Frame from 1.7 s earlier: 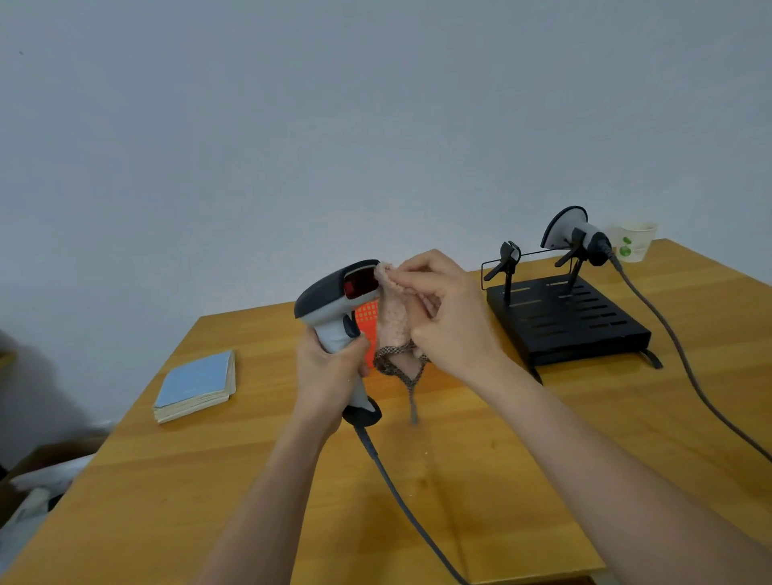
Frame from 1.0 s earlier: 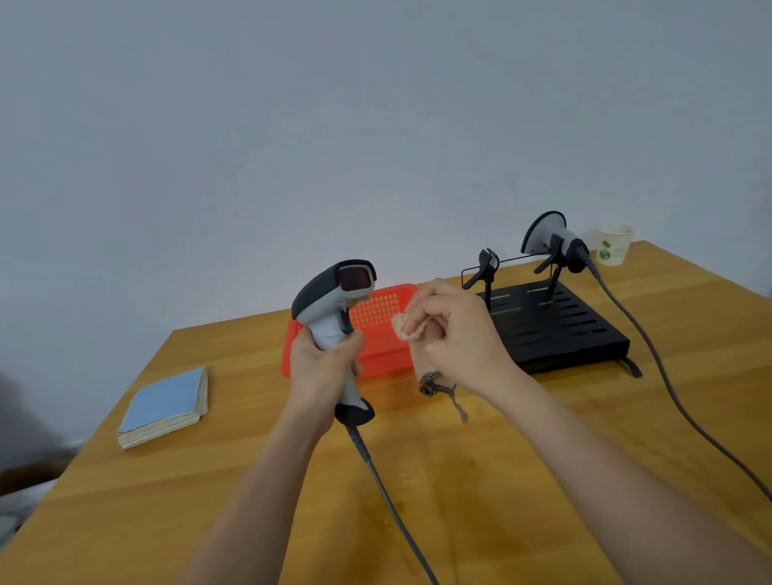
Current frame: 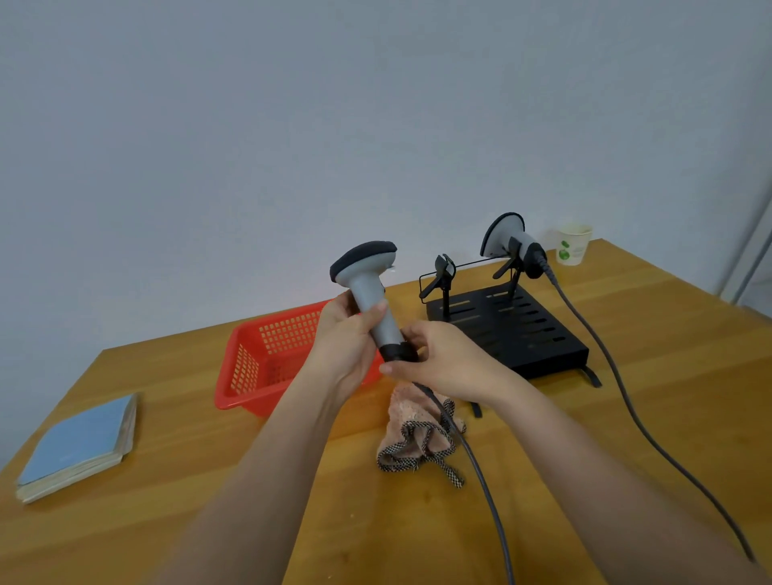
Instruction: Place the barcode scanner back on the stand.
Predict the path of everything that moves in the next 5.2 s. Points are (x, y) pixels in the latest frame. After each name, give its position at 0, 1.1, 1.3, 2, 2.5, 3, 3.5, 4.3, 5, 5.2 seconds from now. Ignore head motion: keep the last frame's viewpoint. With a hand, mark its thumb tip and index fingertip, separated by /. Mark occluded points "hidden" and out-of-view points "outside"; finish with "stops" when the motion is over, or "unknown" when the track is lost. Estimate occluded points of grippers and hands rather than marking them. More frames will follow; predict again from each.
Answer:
grey and black barcode scanner: (369, 293) (457, 242) (457, 245) (448, 246) (446, 250) (445, 251) (447, 253) (447, 262) stops
left hand: (384, 306)/(377, 293) (454, 300)/(421, 291) (456, 301)/(423, 301) (447, 300)/(432, 306) (448, 302)/(439, 306) (445, 305)/(437, 308) (450, 303)/(436, 311) (426, 307)/(427, 305) (415, 301)/(416, 293) (417, 295)/(419, 286)
right hand: (377, 365)/(385, 346) (470, 282)/(454, 289) (469, 283)/(455, 288) (462, 282)/(449, 285) (461, 282)/(449, 289) (461, 280)/(448, 288) (463, 281)/(450, 291) (460, 291)/(449, 297) (479, 291)/(485, 277) (478, 307)/(474, 298)

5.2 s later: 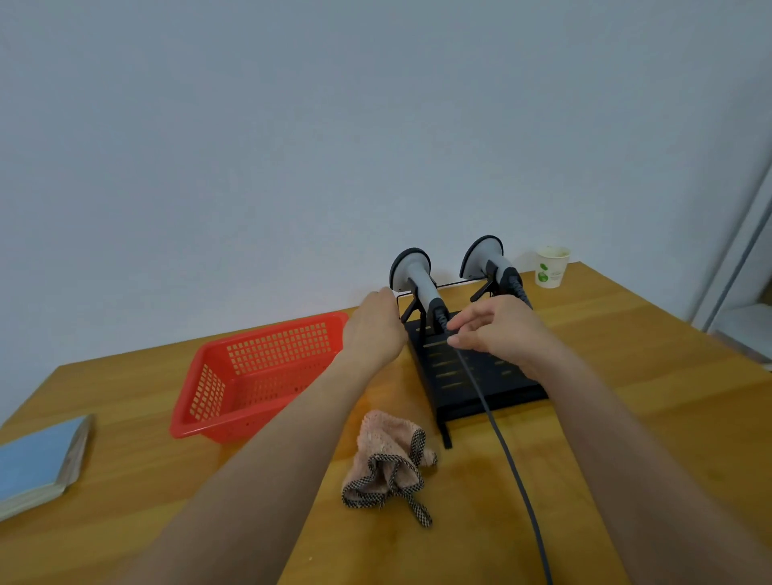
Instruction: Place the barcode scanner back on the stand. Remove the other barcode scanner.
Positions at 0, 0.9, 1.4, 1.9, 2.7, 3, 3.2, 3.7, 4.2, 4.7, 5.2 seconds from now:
grey and black barcode scanner: (493, 264) (493, 264) (493, 264) (494, 264) (493, 263) (498, 247) (502, 239) (504, 233) (485, 231) (399, 250) (278, 304)
left hand: (390, 318)/(392, 309) (500, 306)/(489, 287) (501, 305)/(468, 289) (501, 307)/(477, 304) (497, 307)/(489, 311) (495, 307)/(483, 310) (499, 306)/(483, 306) (510, 291)/(484, 303) (473, 289)/(471, 297) (383, 262)/(394, 293) (278, 309)/(282, 337)
right hand: (451, 334)/(447, 325) (538, 288)/(543, 285) (526, 260)/(527, 291) (514, 249)/(514, 296) (506, 263)/(503, 288) (512, 253)/(507, 279) (518, 245)/(510, 274) (522, 240)/(512, 273) (512, 241)/(498, 280) (417, 277)/(411, 325) (259, 366)/(320, 412)

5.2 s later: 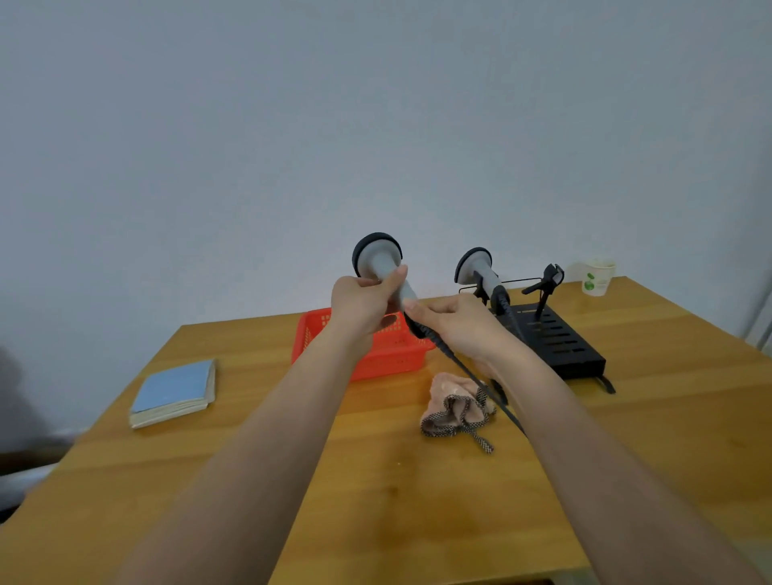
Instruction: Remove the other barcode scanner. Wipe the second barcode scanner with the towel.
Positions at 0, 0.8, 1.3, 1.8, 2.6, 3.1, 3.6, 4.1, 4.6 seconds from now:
grey and black barcode scanner: (388, 273) (367, 337) (371, 337) (368, 331) (369, 320) (365, 314) (364, 312) (364, 305) (361, 303)
pink towel with checkered trim: (456, 405) (456, 405) (443, 407) (441, 373) (394, 325) (386, 313) (377, 311) (375, 317) (371, 330)
left hand: (404, 268)/(397, 291) (358, 348)/(372, 345) (359, 351)/(375, 347) (360, 346)/(374, 339) (361, 333)/(381, 322) (360, 326)/(381, 312) (359, 327)/(378, 306) (353, 318)/(378, 308) (364, 332)/(374, 302)
right hand: (400, 297)/(428, 339) (429, 368)/(428, 359) (424, 401)/(451, 393) (445, 348)/(448, 343) (404, 329)/(384, 319) (392, 319)/(377, 305) (386, 318)/(365, 306) (388, 325)/(361, 314) (387, 334)/(359, 332)

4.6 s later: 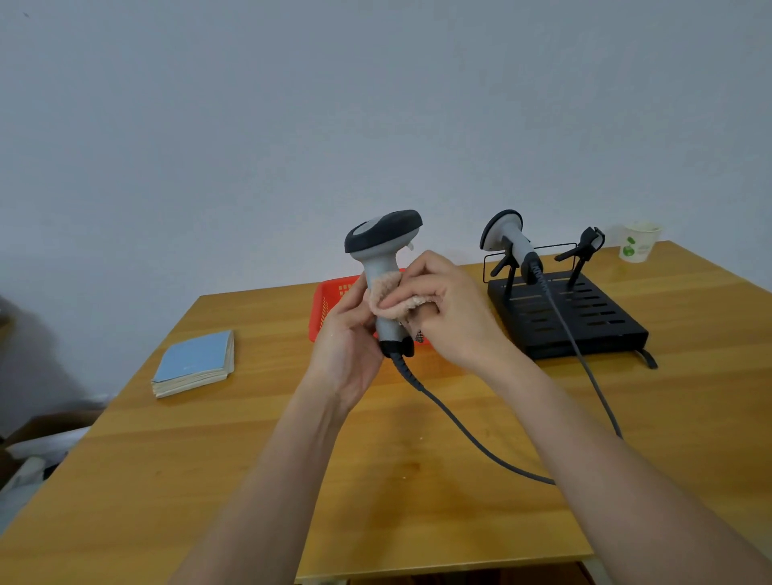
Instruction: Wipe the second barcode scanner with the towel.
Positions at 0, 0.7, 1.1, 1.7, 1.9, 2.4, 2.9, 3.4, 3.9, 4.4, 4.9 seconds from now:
grey and black barcode scanner: (381, 271) (378, 266) (369, 267) (364, 269) (362, 273) (348, 287) (352, 284) (358, 275) (360, 276) (361, 283) (366, 290)
pink towel with checkered trim: (393, 300) (391, 279) (400, 287) (384, 297) (397, 324) (392, 324) (384, 311) (381, 310) (374, 329) (385, 328) (399, 308)
left hand: (385, 302)/(396, 270) (375, 291)/(385, 263) (369, 274)/(387, 266) (361, 276)/(381, 272) (350, 275)/(372, 271) (339, 286)/(354, 282) (343, 286)/(363, 282) (344, 283)/(371, 282) (346, 283)/(375, 282) (346, 289)/(375, 287) (353, 293)/(381, 289)
right hand: (411, 305)/(380, 303) (401, 285)/(370, 268) (424, 294)/(379, 282) (408, 306)/(373, 302) (409, 324)/(387, 332) (405, 324)/(386, 332) (398, 319)/(373, 321) (403, 317)/(371, 320) (410, 332)/(367, 339) (396, 326)/(372, 333) (419, 305)/(390, 298)

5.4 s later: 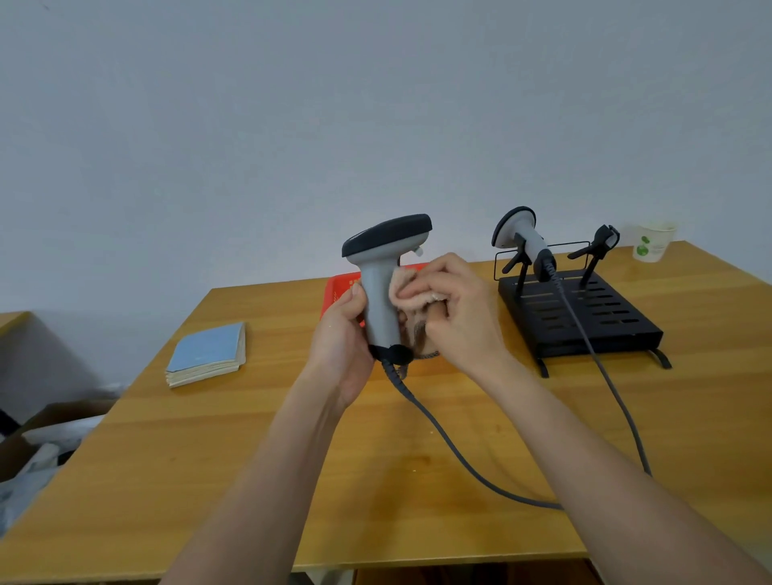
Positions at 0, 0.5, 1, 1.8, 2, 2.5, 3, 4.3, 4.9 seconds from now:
grey and black barcode scanner: (379, 281) (388, 289) (384, 280) (364, 289) (373, 284) (373, 280) (368, 282) (347, 276) (347, 269)
pink towel with checkered trim: (410, 300) (405, 280) (382, 312) (417, 295) (406, 289) (406, 286) (400, 292) (396, 341) (417, 331)
left hand: (364, 284)/(393, 280) (344, 274)/(392, 274) (345, 279)/(394, 280) (363, 293)/(380, 280) (375, 291)/(390, 278) (365, 287)/(387, 277) (365, 281)/(391, 278) (373, 269)/(368, 276) (372, 268)/(360, 269)
right hand: (433, 301)/(402, 289) (417, 287)/(386, 262) (393, 322)/(366, 316) (434, 293)/(405, 273) (417, 291)/(393, 268) (420, 290)/(394, 268) (414, 297)/(385, 272) (414, 336)/(379, 343) (429, 319)/(402, 324)

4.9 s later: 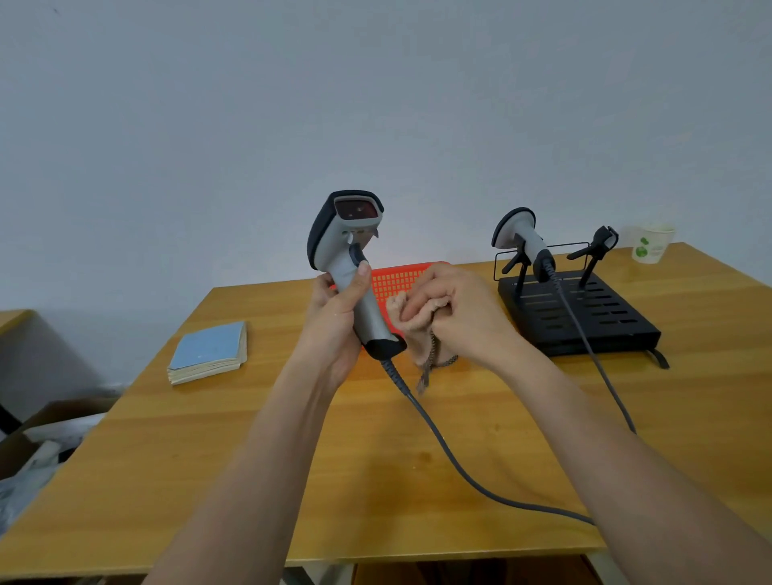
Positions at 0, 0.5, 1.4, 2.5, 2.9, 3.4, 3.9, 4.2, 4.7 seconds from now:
grey and black barcode scanner: (349, 268) (360, 264) (377, 282) (388, 283) (386, 282) (386, 272) (382, 274) (372, 271) (350, 269)
pink towel with checkered trim: (417, 329) (410, 316) (419, 315) (411, 270) (404, 267) (425, 268) (417, 264) (421, 314) (409, 338)
left hand: (374, 266)/(362, 268) (374, 264)/(378, 268) (366, 280)/(394, 282) (392, 294)/(410, 287) (389, 292)/(404, 280) (387, 283)/(403, 277) (379, 274)/(402, 271) (362, 267)/(386, 262) (346, 260)/(371, 250)
right hand: (430, 317)/(403, 322) (428, 315)/(391, 312) (427, 305)/(403, 298) (420, 276)/(397, 259) (420, 275)/(387, 256) (430, 257)/(412, 242) (414, 266)/(402, 250) (423, 292)/(413, 288) (415, 318)/(395, 314)

